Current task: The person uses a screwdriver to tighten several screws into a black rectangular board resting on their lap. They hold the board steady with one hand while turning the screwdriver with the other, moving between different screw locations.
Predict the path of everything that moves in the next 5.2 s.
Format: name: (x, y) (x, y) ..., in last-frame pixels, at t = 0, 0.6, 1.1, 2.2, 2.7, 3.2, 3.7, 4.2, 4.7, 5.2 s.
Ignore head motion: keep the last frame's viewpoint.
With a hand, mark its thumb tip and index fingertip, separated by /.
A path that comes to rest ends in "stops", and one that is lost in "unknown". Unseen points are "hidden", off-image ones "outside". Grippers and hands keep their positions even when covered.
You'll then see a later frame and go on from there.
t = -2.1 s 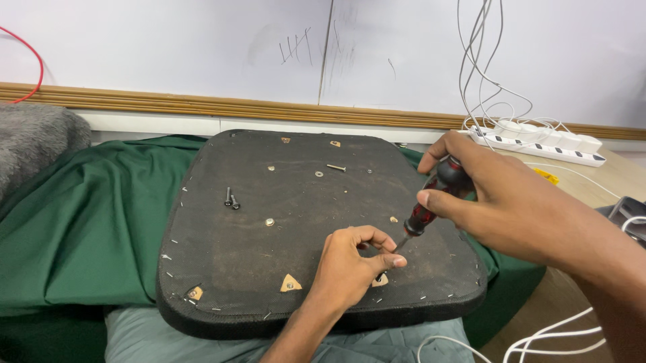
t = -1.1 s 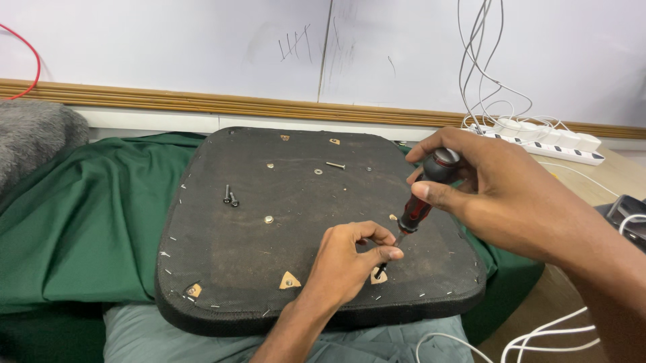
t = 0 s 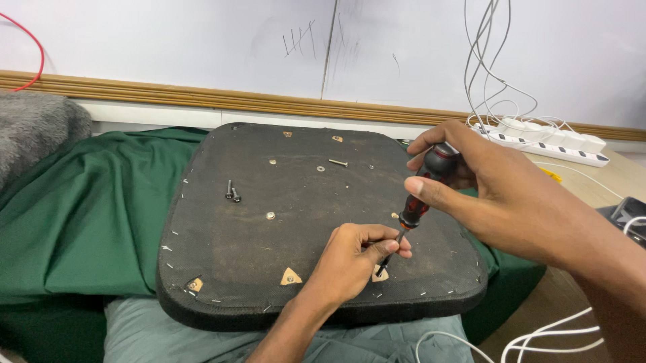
red and black screwdriver: (416, 204) (420, 206) (421, 205) (416, 202) (416, 200) (416, 200) (414, 203) (428, 210) (418, 209) (432, 211)
left hand: (396, 243)/(406, 244) (404, 248)/(411, 245) (403, 255)/(400, 248) (402, 255)/(393, 246) (397, 253)/(394, 246) (406, 263)/(387, 255) (396, 250)/(403, 252) (400, 256)/(396, 247) (397, 252)/(407, 253) (397, 254)/(398, 249)
right hand: (417, 185)/(420, 162) (419, 189)/(425, 168) (423, 187)/(418, 161) (419, 177)/(424, 153) (426, 178)/(423, 154) (426, 181)/(440, 163) (418, 179)/(440, 166) (421, 183)/(440, 179) (415, 186)/(418, 165) (437, 189)/(455, 181)

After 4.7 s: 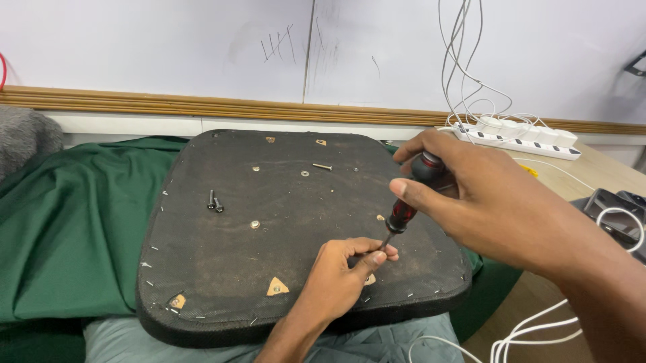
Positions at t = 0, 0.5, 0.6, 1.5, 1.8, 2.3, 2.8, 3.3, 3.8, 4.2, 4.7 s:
red and black screwdriver: (403, 212) (417, 213) (418, 212) (409, 211) (406, 213) (407, 211) (408, 211) (404, 215) (385, 205) (395, 203) (402, 207)
left hand: (385, 254)/(394, 255) (384, 256)/(385, 251) (386, 254)/(383, 245) (393, 256)/(392, 251) (382, 255)/(388, 250) (388, 260)/(384, 250) (395, 263)/(379, 254) (387, 257)/(394, 257) (382, 257)/(380, 249) (388, 257)/(383, 247) (380, 253)/(385, 254)
right hand: (398, 189)/(402, 168) (420, 191)/(438, 182) (424, 193)/(439, 178) (409, 187)/(420, 177) (392, 197)/(392, 178) (398, 195)/(399, 178) (397, 194)/(406, 181) (401, 199)/(403, 174) (383, 192)/(409, 168) (387, 180)/(418, 149) (403, 189)/(407, 163)

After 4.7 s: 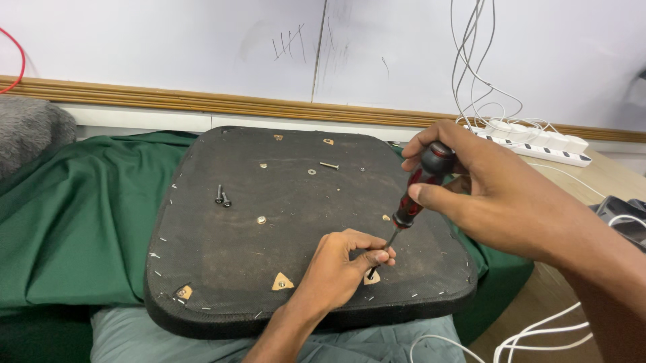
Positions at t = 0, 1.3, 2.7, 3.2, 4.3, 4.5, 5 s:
red and black screwdriver: (409, 207) (408, 206) (408, 195) (393, 195) (444, 181) (436, 187) (424, 192)
long black screw: (371, 272) (373, 275) (374, 271) (382, 273) (360, 249) (314, 227) (278, 318)
left hand: (385, 253)/(390, 254) (386, 256)/(390, 250) (391, 246)/(394, 243) (400, 257)/(391, 251) (347, 253)/(353, 246) (303, 231)/(307, 225) (246, 208)/(244, 202)
right hand: (410, 189)/(415, 164) (403, 179)/(408, 152) (423, 163)/(420, 150) (386, 174)/(405, 152) (444, 161)/(463, 145) (437, 169)/(455, 157) (417, 175)/(440, 160)

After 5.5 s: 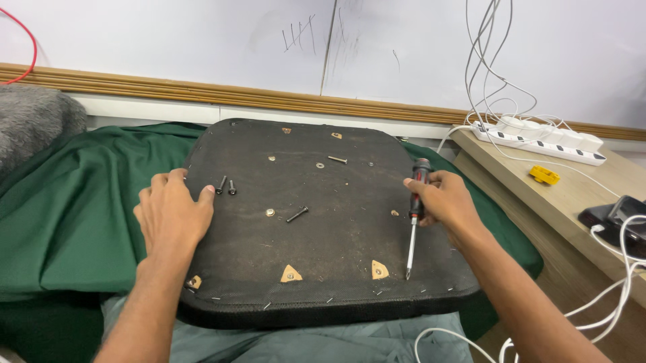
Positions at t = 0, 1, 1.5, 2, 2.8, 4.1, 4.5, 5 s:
red and black screwdriver: (416, 210) (472, 232) (370, 159) (297, 135) (338, 144) (295, 133) (287, 131) (289, 129)
black padded seat board: (318, 216) (313, 240) (317, 233) stops
long black screw: (297, 215) (297, 215) (297, 215) (297, 215) (297, 215) (242, 164) hidden hidden
left hand: (209, 190)/(181, 172) (163, 208)/(133, 225) (236, 162)/(240, 156) (262, 186)/(261, 169) (281, 331)/(307, 281) (237, 165)/(239, 158) (254, 182)/(269, 164) (254, 185)/(269, 165)
right hand: (408, 182)/(419, 188) (441, 204)/(449, 218) (366, 121)/(370, 127) (298, 114)/(317, 107) (346, 122)/(357, 119) (294, 114)/(312, 108) (277, 99)/(300, 104) (285, 102)/(293, 97)

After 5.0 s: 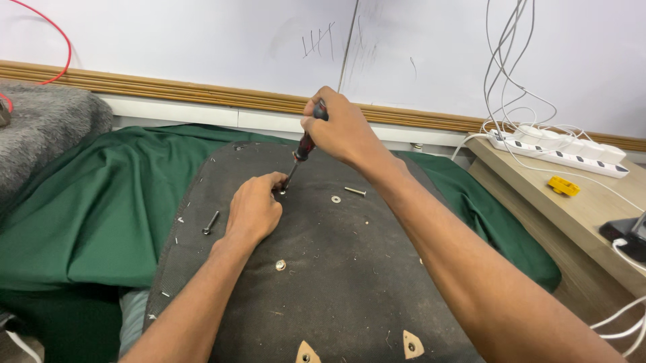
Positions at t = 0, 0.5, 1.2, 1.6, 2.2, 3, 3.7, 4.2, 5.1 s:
right hand: (303, 119)/(311, 113) (303, 133)/(315, 116) (284, 123)/(303, 106) (298, 115)/(315, 116) (305, 130)/(304, 113) (296, 119)/(299, 112) (315, 124)/(335, 124) (307, 121)/(331, 112) (309, 138)/(319, 109)

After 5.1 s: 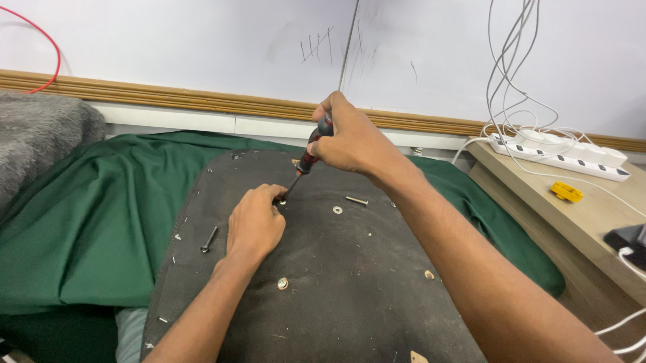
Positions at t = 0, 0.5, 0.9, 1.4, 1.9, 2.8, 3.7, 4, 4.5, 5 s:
red and black screwdriver: (308, 159) (304, 165) (304, 160) (299, 140) (302, 160) (309, 167) (306, 170) (306, 163) stops
left hand: (272, 206)/(283, 190) (272, 221)/(282, 203) (273, 214)/(283, 197) (263, 194)/(276, 176) (278, 209)/(281, 186) (278, 213)/(280, 188) (273, 208)/(278, 187) (273, 207)/(277, 184) (274, 209)/(273, 182) (274, 208)/(281, 183)
right hand: (311, 149)/(322, 118) (295, 139)/(318, 139) (293, 136)/(315, 133) (294, 118)/(308, 106) (297, 129)/(313, 128) (309, 145)/(326, 149) (307, 149)/(323, 145) (310, 154)/(320, 135) (306, 143)/(325, 138) (308, 144)/(320, 138)

